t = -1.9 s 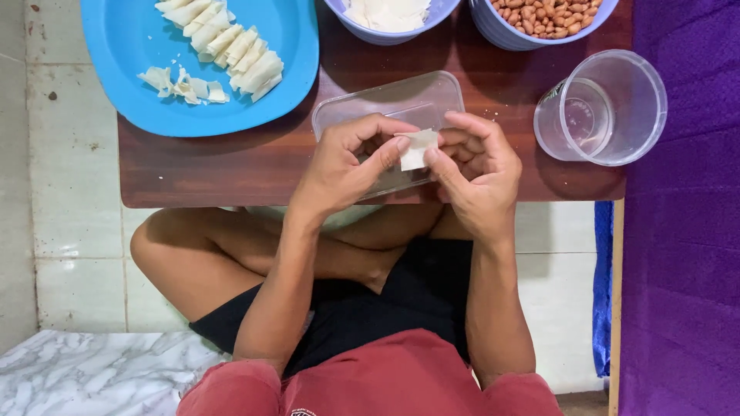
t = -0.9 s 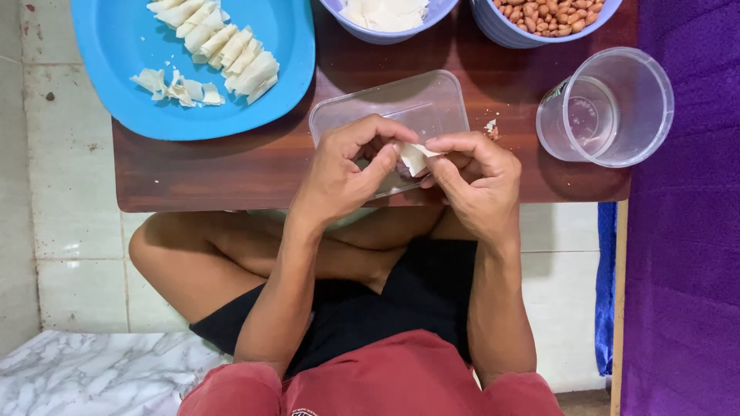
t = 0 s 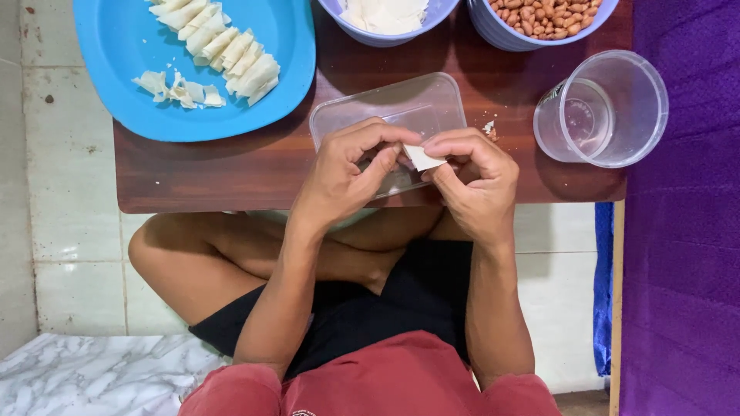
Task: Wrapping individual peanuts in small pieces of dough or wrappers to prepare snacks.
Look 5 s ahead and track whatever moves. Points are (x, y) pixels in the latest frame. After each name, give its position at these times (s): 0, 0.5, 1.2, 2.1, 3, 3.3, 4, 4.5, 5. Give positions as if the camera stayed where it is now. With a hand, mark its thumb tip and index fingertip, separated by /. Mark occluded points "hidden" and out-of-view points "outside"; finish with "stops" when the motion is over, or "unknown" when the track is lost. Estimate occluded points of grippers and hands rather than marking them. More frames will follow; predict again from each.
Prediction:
small square dough wrapper: (423, 157) (422, 153) (419, 146) (417, 137) (398, 138) (400, 135) (420, 117) (400, 146) (407, 144)
clear rectangular plastic lid: (388, 134) (388, 134) (388, 134) (388, 134) (388, 134) (388, 134) (380, 132) (399, 145) (402, 141)
left hand: (399, 146)/(420, 142) (404, 144)/(420, 136) (403, 138)/(415, 125) (373, 137)/(383, 125) (398, 169)/(393, 143) (397, 158)/(396, 157) (376, 172)/(366, 141) (385, 176)/(375, 157) (384, 176)/(378, 154)
right hand: (426, 155)/(428, 151) (426, 154)/(431, 149) (441, 142)/(439, 128) (445, 134)/(451, 118) (416, 154)/(408, 139) (415, 153)/(408, 143) (434, 123)/(448, 91) (415, 123)/(392, 117) (427, 145)/(423, 137)

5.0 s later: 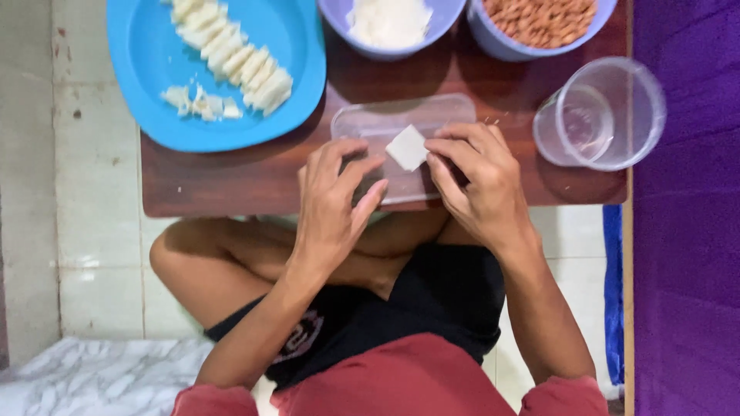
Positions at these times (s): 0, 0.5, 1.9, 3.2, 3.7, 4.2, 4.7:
left hand: (389, 183)/(383, 162) (484, 24)/(502, 13) (403, 164)/(402, 165) (403, 161)/(403, 162) (404, 159)/(399, 159) stops
right hand: (430, 153)/(426, 146) (524, 34)/(511, 22) (414, 168)/(409, 158) (413, 161)/(410, 155) (414, 161)/(409, 161) (409, 159)/(407, 155) (410, 155)/(413, 156)

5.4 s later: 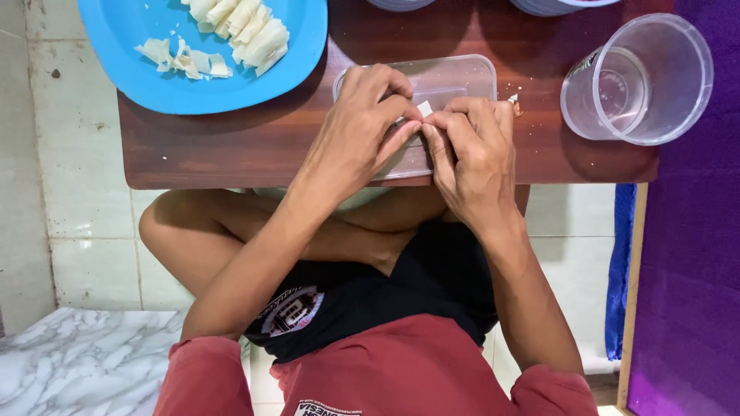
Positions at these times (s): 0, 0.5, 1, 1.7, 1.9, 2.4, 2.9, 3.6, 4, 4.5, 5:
small square dough wrapper: (423, 111) (424, 108) (427, 109) (406, 98) (406, 100) (406, 114) (403, 106) (396, 124) (404, 116) (398, 108) (399, 106)
left hand: (419, 127)/(413, 122) (417, 125)/(414, 118) (422, 124)/(416, 117) (404, 112)/(404, 108) (402, 113)/(399, 111) (403, 125)/(400, 117) (405, 120)/(398, 115) (412, 139)/(399, 114) (406, 124)/(408, 108) (401, 118)/(402, 108) (404, 123)/(401, 112)
right hand: (425, 125)/(429, 119) (425, 127)/(426, 118) (425, 125)/(428, 114) (414, 103)/(411, 105) (413, 107)/(410, 109) (412, 118)/(408, 120) (410, 115)/(407, 112) (402, 124)/(392, 137) (410, 115)/(405, 132) (409, 113)/(406, 121) (421, 100)/(410, 116)

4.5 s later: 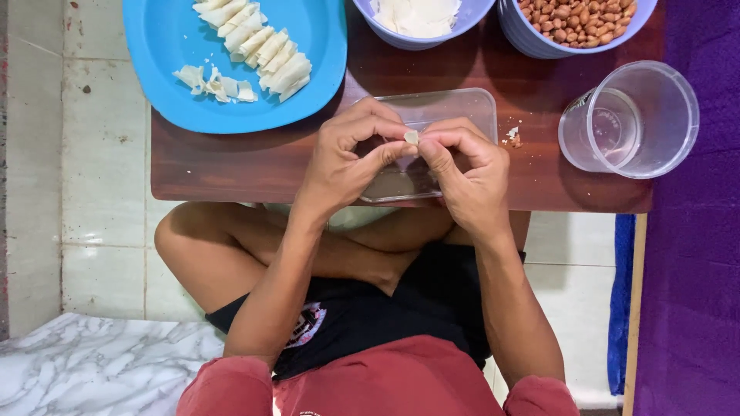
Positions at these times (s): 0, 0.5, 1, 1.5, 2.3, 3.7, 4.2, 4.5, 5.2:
small square dough wrapper: (412, 138) (413, 136) (472, 132) (532, 144) (527, 143) (539, 161) (540, 164) (539, 162) (539, 157)
left hand: (414, 147)/(416, 138) (417, 151)/(415, 140) (473, 147)/(472, 131) (527, 158)/(530, 145) (520, 155)/(525, 142) (527, 174)/(536, 157) stops
right hand: (422, 142)/(418, 148) (434, 132)/(423, 145) (577, 165)/(571, 142) (619, 133)/(616, 136) (594, 204)/(544, 143) (551, 161)/(553, 167) (548, 164)/(554, 156) (551, 163)/(559, 166) (554, 165)/(551, 159)

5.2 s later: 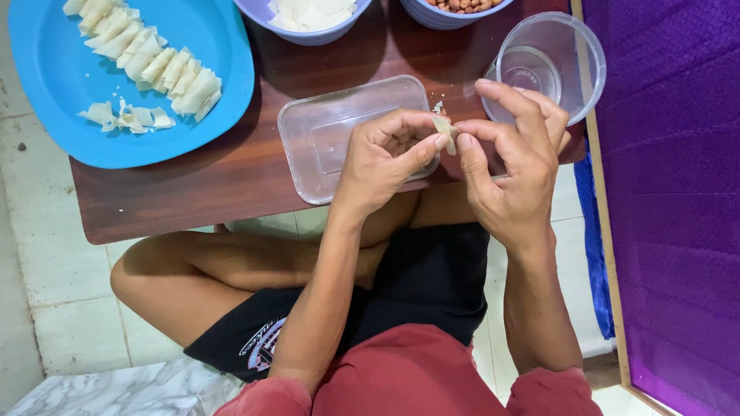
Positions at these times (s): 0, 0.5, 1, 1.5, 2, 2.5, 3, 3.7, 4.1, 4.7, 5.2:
small square dough wrapper: (444, 131) (439, 129) (437, 127) (431, 134) (433, 150) (398, 164) (288, 175) (128, 133) (128, 134) (122, 130) (121, 121)
left hand: (440, 147)/(444, 127) (438, 145)/(441, 126) (443, 145)/(449, 118) (440, 146)/(441, 128) (446, 165)/(440, 145) (415, 179)/(409, 159) (307, 196)/(293, 156) (161, 145)/(148, 128) (161, 140)/(148, 127) (156, 138)/(146, 125) (164, 142)/(155, 129)
right hand: (457, 136)/(454, 130) (445, 145)/(447, 128) (444, 148)/(445, 129) (445, 156)/(442, 134) (441, 159)/(442, 155) (410, 163)/(410, 161) (315, 174)/(319, 169) (163, 101)/(181, 104) (175, 98)/(180, 101) (176, 100)/(174, 101) (200, 121)/(198, 121)

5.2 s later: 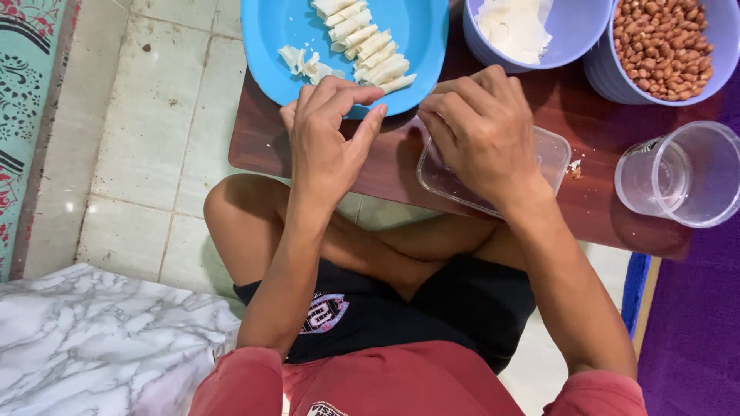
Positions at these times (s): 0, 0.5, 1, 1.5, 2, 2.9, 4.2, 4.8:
clear rectangular plastic lid: (494, 164) (494, 164) (494, 164) (491, 165) (480, 172) (478, 177) (481, 172) (483, 149)
left hand: (385, 110)/(383, 96) (375, 107)/(378, 89) (382, 112)/(384, 94) (475, 148)/(488, 139) (464, 135)/(475, 115) (469, 144)/(487, 130) (461, 138)/(476, 116) (482, 165)/(502, 140)
right hand: (424, 105)/(427, 105) (418, 107)/(410, 104) (445, 122)/(443, 110) (563, 172)/(539, 180) (584, 181)/(585, 180) (607, 198)/(616, 193) (547, 182)/(547, 165) (557, 176)/(558, 159)

